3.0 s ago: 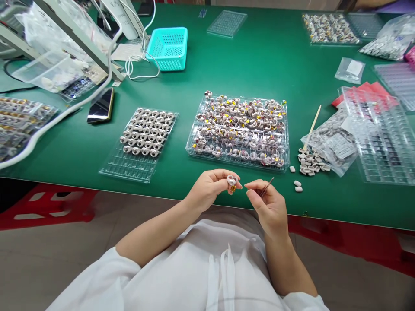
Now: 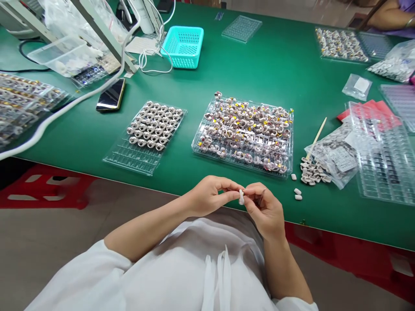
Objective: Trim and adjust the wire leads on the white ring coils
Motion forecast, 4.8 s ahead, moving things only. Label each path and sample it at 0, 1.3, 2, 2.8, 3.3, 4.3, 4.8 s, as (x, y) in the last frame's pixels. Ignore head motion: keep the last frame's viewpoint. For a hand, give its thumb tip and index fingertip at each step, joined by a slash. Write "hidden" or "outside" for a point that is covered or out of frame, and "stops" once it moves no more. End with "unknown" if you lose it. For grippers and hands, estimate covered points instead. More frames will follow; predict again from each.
white ring coil: (241, 198) (241, 186) (245, 183) (246, 188) (242, 188) (238, 190) (238, 192)
metal tweezers: hidden (352, 213) (302, 188) (265, 203) (256, 199) (250, 223) (251, 222)
small white cap: (298, 192) (298, 192) (296, 177) (253, 194) (246, 186) (247, 193) (245, 194)
left hand: (241, 195)/(247, 195) (243, 187)/(243, 189) (248, 184)/(248, 185) (253, 187)/(253, 187) (247, 186)/(249, 183) (242, 187)/(244, 184) (241, 190)/(245, 186)
right hand: (245, 198)/(244, 195) (324, 203)/(324, 200) (299, 191)/(298, 193) (256, 199)/(259, 196) (247, 194)/(248, 185) (247, 201)/(247, 199) (245, 201)/(247, 197)

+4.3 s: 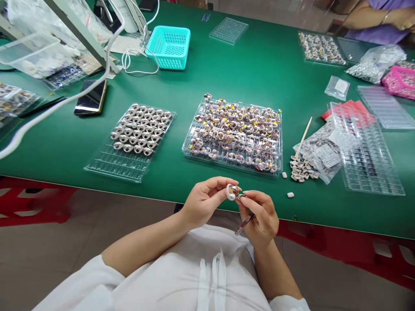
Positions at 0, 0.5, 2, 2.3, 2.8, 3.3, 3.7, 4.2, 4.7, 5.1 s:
metal tweezers: (244, 225) (245, 223) (238, 220) (250, 212) (261, 199) (262, 202) (263, 199) (264, 198) (259, 197) (257, 206)
right hand: (241, 202)/(240, 201) (238, 202)/(239, 199) (235, 202)/(234, 192) (238, 204)/(237, 197) (240, 202)/(240, 196) (241, 200)/(240, 195) (240, 197)/(240, 192) (240, 195)/(241, 191) (241, 197)/(240, 191) (241, 200)/(241, 195)

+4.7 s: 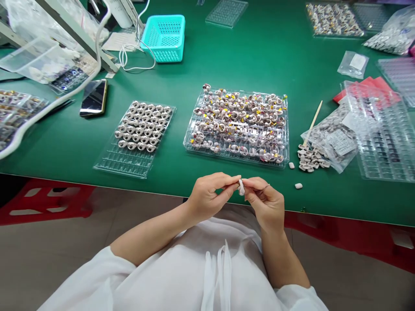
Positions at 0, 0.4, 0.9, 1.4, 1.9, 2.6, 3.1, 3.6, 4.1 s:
metal tweezers: (264, 189) (261, 198) (256, 198) (260, 197) (263, 193) (263, 197) (264, 199) stops

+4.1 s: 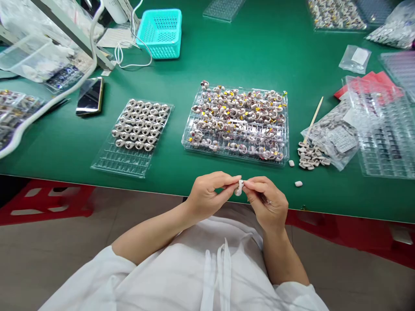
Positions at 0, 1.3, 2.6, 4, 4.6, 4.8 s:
white ring coil: (239, 187) (240, 190) (245, 202) (235, 196) (149, 148) (147, 146)
metal tweezers: (264, 199) (259, 196) (272, 218) (247, 225) (247, 200) (245, 205)
left hand: (236, 185)/(245, 181) (237, 189)/(243, 187) (244, 215)/(253, 189) (237, 190)/(233, 195) (140, 150)/(145, 149) (98, 139)/(105, 138)
right hand: (245, 190)/(243, 186) (242, 189)/(239, 185) (238, 203)/(232, 201) (239, 195)/(235, 183) (235, 195)/(231, 175) (236, 194)/(230, 183)

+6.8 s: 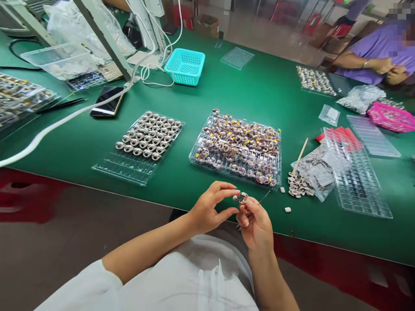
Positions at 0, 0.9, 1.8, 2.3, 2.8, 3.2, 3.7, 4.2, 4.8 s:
metal tweezers: (245, 219) (255, 211) (255, 208) (254, 210) (252, 219) (250, 219) (246, 220) (251, 221) (254, 221)
white ring coil: (241, 199) (236, 209) (236, 207) (236, 210) (235, 211) (236, 207) (235, 203) (240, 203) (238, 207)
left hand: (235, 210)/(240, 194) (232, 214)/(236, 209) (234, 209)/(236, 202) (233, 208)/(234, 205) (231, 207)/(238, 205) (232, 206)/(240, 203) (235, 204)/(237, 199) (237, 205)/(240, 200) (236, 209)/(240, 206)
right hand: (247, 200)/(244, 203) (242, 214)/(241, 202) (242, 208)/(239, 207) (241, 211)/(238, 209) (239, 214)/(236, 210) (239, 213)/(237, 207) (237, 211)/(236, 206) (240, 210)/(241, 207) (240, 213)/(239, 208)

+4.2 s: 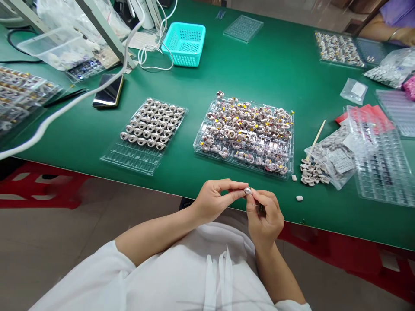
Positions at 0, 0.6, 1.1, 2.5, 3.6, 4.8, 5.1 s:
metal tweezers: (261, 209) (264, 210) (261, 211) (261, 205) (249, 204) (260, 193) (259, 196)
white ring coil: (248, 191) (247, 195) (245, 198) (244, 196) (242, 187) (239, 192) (240, 193)
left hand: (245, 193)/(249, 188) (245, 197)/(248, 194) (244, 201)/(246, 196) (245, 199)/(242, 199) (248, 189)/(247, 186) (240, 191)/(245, 189) (242, 193)/(245, 192)

